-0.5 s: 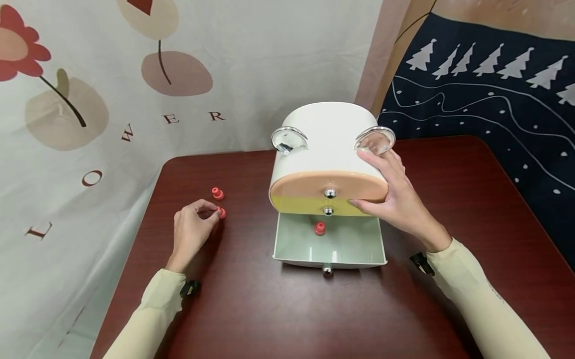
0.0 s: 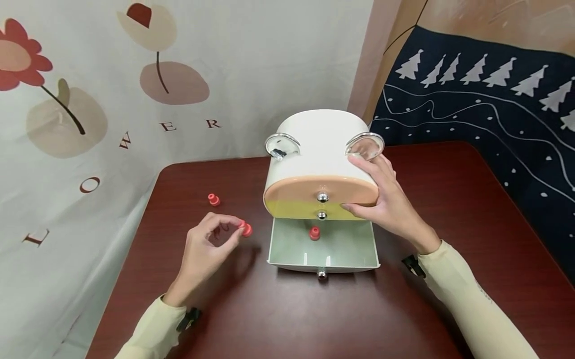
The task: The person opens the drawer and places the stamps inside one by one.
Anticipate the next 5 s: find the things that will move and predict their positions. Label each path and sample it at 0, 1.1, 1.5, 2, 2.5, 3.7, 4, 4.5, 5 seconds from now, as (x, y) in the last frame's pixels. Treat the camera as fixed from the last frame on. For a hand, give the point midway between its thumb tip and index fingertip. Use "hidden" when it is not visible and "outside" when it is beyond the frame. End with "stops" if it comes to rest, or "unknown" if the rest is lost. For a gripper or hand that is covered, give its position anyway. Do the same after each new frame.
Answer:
small red stamp: (246, 229) (333, 243) stops
small red stamp: (214, 199) (214, 199) (214, 199) (214, 199) (214, 199) (214, 199) (214, 199) (215, 203) (217, 213)
left hand: (234, 229) (326, 244) (327, 243) (314, 241) (263, 219) (208, 202) (206, 200) (206, 202) (208, 212)

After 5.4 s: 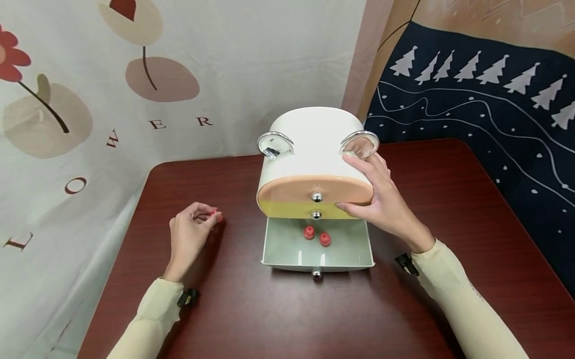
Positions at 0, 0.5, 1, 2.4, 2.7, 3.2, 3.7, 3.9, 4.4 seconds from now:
small red stamp: (325, 239) (325, 239) (325, 239) (325, 239) (325, 239) (325, 239) (324, 226) (324, 220) hidden
small red stamp: (214, 212) (241, 226) (277, 237) (313, 247) (312, 247) (312, 247) (313, 233) (312, 225) hidden
pale green drawer with silver knob: (317, 246) (317, 246) (317, 246) (317, 246) (317, 246) (318, 245) (318, 234) (317, 229) (316, 222)
left hand: (208, 214) (230, 223) (269, 235) (304, 249) (301, 286) (308, 283) (309, 260) (309, 250) (307, 231)

